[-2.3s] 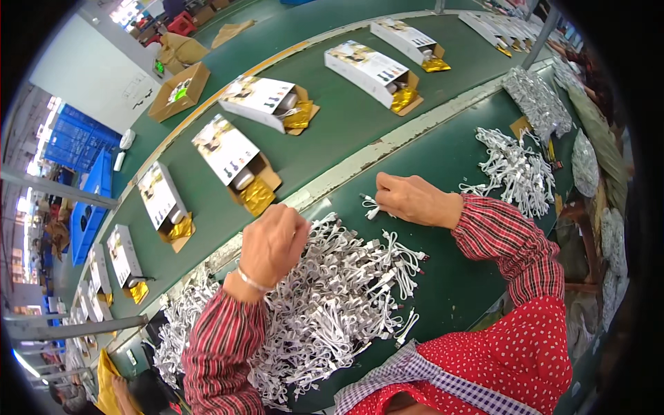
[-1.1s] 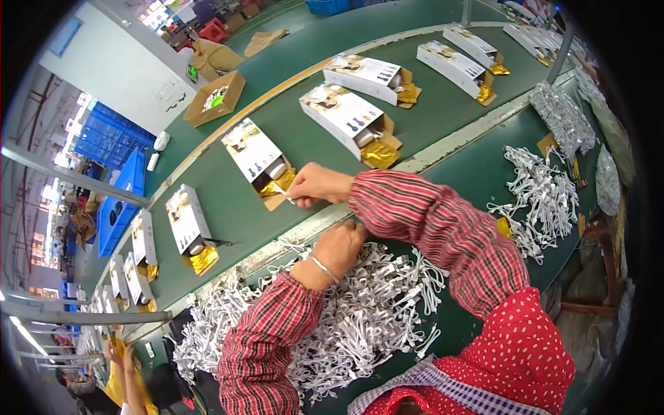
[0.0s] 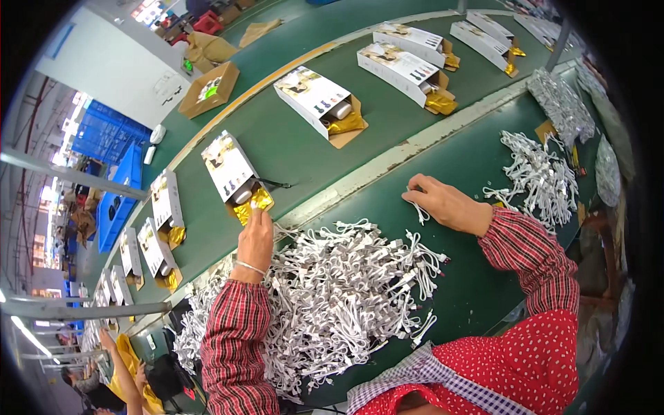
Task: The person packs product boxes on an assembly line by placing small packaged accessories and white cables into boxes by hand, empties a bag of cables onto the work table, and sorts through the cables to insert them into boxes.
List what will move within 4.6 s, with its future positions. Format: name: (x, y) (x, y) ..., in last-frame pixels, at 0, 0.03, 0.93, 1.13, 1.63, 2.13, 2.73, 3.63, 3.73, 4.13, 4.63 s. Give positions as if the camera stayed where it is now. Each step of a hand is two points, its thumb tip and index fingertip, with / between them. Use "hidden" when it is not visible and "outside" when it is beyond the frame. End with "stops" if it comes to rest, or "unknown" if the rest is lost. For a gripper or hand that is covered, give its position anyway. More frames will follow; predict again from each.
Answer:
bundled white cable: (419, 209) (421, 209) hidden hidden (380, 171) (271, 158) hidden hidden hidden hidden hidden
bundled white cable: hidden hidden hidden hidden hidden (290, 241) (279, 181) hidden hidden hidden hidden
bundled white cable: hidden hidden hidden hidden hidden hidden (336, 197) (299, 195) (272, 202) (253, 171) hidden
bundled white cable: hidden hidden hidden hidden hidden hidden hidden (280, 233) (284, 234) (260, 237) hidden
left hand: (264, 223)/(265, 218) (267, 218)/(268, 213) (345, 232)/(342, 227) (327, 237)/(320, 234) (315, 248)/(312, 246) (292, 251)/(290, 247) (294, 198)/(285, 194) (279, 239)/(270, 239) (279, 244)/(271, 244) (267, 242)/(260, 246) (232, 223)/(228, 225)
right hand: (425, 206)/(411, 197) (427, 206)/(412, 196) (386, 208)/(388, 206) (384, 197)/(384, 196) (391, 182)/(387, 187) (274, 168)/(284, 168) (346, 203)/(336, 196) (306, 196)/(318, 199) (274, 200)/(284, 203) (265, 173)/(269, 180) (381, 182)/(379, 179)

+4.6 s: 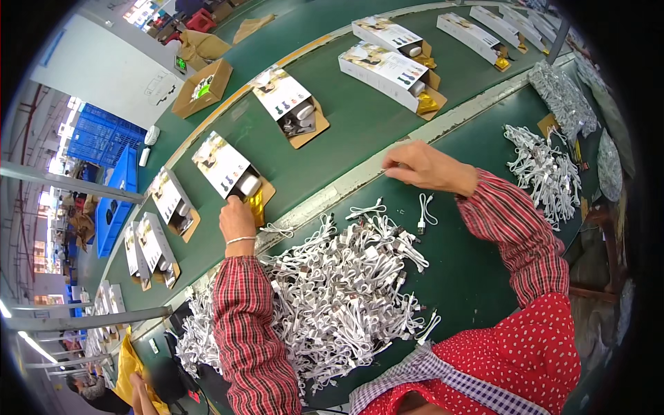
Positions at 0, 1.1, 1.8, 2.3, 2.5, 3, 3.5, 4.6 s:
bundled white cable: (425, 211) (429, 227) (278, 154) (288, 130) hidden hidden hidden hidden
bundled white cable: (366, 210) (368, 207) (351, 207) (263, 183) (277, 167) hidden hidden hidden
left hand: (243, 204)/(239, 206) (365, 197)/(357, 189) (343, 219)/(336, 215) (265, 190)/(267, 198) (278, 170)/(282, 177) (340, 203)/(340, 195) (357, 238)/(349, 229) (225, 254)/(223, 257)
right hand: (393, 173)/(391, 169) (441, 225)/(440, 216) (292, 153)/(295, 157) (294, 154)/(295, 146) (296, 142)/(297, 133) (359, 178)/(353, 177) (404, 228)/(401, 219) (368, 189)/(374, 183)

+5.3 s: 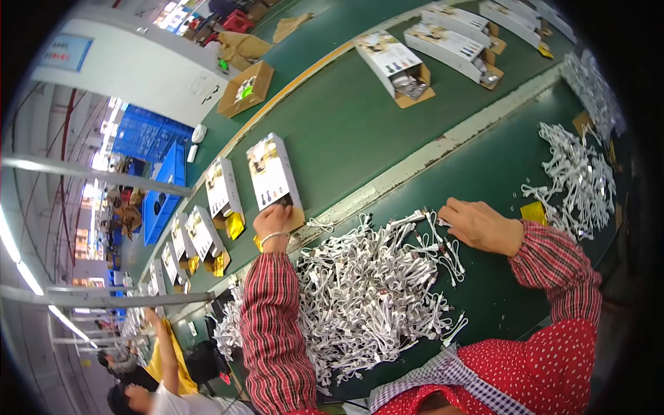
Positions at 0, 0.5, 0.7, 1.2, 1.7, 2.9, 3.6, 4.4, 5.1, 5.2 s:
bundled white cable: (441, 221) (457, 209) (461, 196) (454, 203) (362, 167) hidden hidden hidden hidden hidden
bundled white cable: (320, 224) (319, 219) (318, 218) (318, 212) (302, 215) (323, 163) hidden hidden hidden hidden
bundled white cable: hidden hidden hidden hidden hidden hidden (329, 248) (276, 190) hidden hidden
left hand: (285, 206)/(286, 208) (361, 233)/(353, 230) (359, 228)/(351, 225) (315, 224)/(319, 222) (306, 229)/(305, 220) (316, 165)/(324, 165) (337, 268)/(331, 260) (286, 205)/(283, 201) (305, 289)/(302, 279) (306, 296)/(303, 287)
right hand: (454, 235)/(450, 221) (465, 218)/(459, 210) (469, 205)/(465, 200) (475, 213)/(475, 202) (369, 176)/(374, 184) (380, 240)/(379, 229) (324, 193)/(325, 187) (361, 243)/(349, 231) (352, 279)/(355, 273) (361, 285)/(369, 277)

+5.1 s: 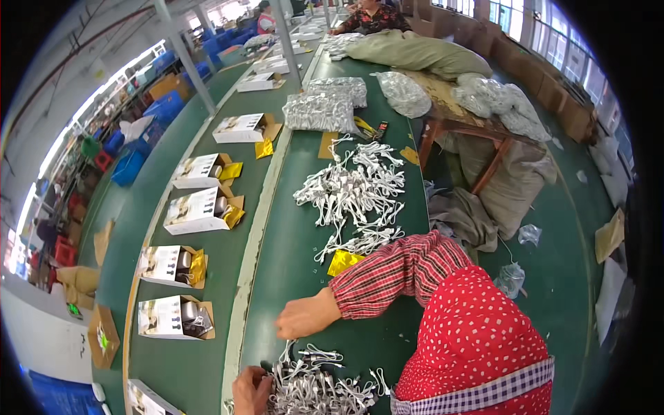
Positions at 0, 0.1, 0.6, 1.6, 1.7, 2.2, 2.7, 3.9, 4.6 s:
bundled white cable: (288, 347) (292, 340) (258, 335) hidden hidden hidden hidden hidden hidden
bundled white cable: hidden hidden (252, 409) (206, 372) (207, 387) hidden hidden hidden hidden
bundled white cable: hidden hidden hidden hidden hidden hidden (279, 380) (179, 358) hidden
left hand: (269, 377)/(260, 371) (274, 379)/(265, 375) (263, 395)/(255, 396) (228, 388)/(224, 385) (223, 395)/(219, 390) (199, 358)/(196, 344) (203, 343)/(201, 341) outside outside
right hand: (293, 336)/(291, 330) (302, 333)/(302, 324) (270, 334)/(280, 329) (263, 371)/(257, 366) (263, 377)/(257, 372) (275, 383)/(267, 380) (287, 379)/(279, 375) (190, 358)/(190, 357) (270, 409)/(264, 406)

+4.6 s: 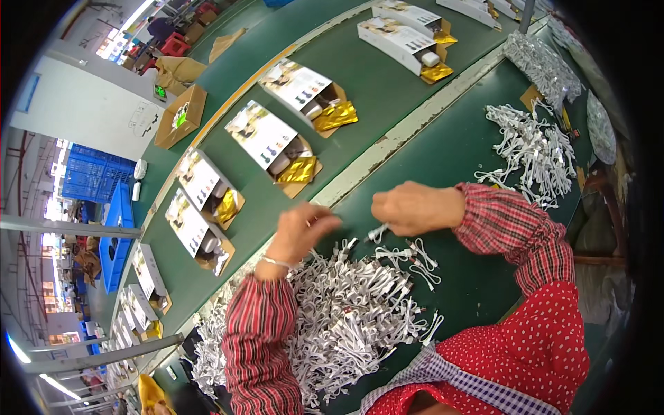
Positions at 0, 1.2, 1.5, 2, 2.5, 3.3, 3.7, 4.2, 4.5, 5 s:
bundled white cable: (377, 233) (245, 287) (234, 303) (214, 292) (207, 301) (172, 288) (168, 270) hidden hidden hidden
bundled white cable: hidden hidden hidden hidden hidden hidden (180, 339) (158, 283) hidden hidden
bundled white cable: hidden hidden hidden hidden hidden hidden hidden (213, 377) (211, 381) (157, 359)
left hand: (331, 222)/(327, 215) (204, 285)/(198, 286) (209, 282)/(207, 281) (277, 381)/(289, 372) (250, 367)/(247, 362) (240, 374)/(236, 373) (195, 358)/(192, 352) (166, 293)/(165, 291) (188, 369)/(187, 359) (175, 378)/(174, 374)
right hand: (391, 222)/(388, 214) (278, 298)/(282, 291) (253, 309)/(246, 293) (223, 301)/(224, 291) (214, 309)/(214, 298) (182, 291)/(187, 289) (178, 284)/(179, 279) (218, 384)/(215, 370) (221, 387)/(218, 378) (161, 361)/(159, 358)

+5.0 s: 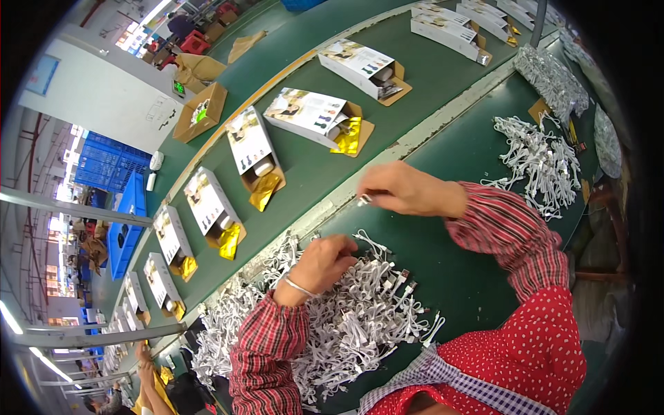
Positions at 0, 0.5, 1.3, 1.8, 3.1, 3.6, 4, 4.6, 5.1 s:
bundled white cable: (370, 244) (370, 244) (293, 294) (243, 280) (175, 298) hidden hidden hidden hidden
bundled white cable: hidden hidden hidden hidden hidden hidden (161, 339) (140, 301) hidden
bundled white cable: hidden hidden hidden hidden hidden hidden (193, 360) (173, 358) (172, 351)
left hand: (355, 259)/(352, 253) (297, 291)/(295, 287) (241, 267)/(241, 261) (231, 312)/(226, 308) (183, 340)/(179, 335) (183, 345)/(181, 340) (156, 339)/(156, 337) (147, 306)/(144, 302) (163, 361)/(162, 356)
right hand: (372, 202)/(369, 196) (261, 196)/(258, 190) (310, 310)/(306, 297) (255, 290)/(259, 284) (180, 306)/(190, 305) (185, 297)/(193, 293) (194, 364)/(197, 358) (177, 365)/(181, 360) (177, 358)/(177, 354)

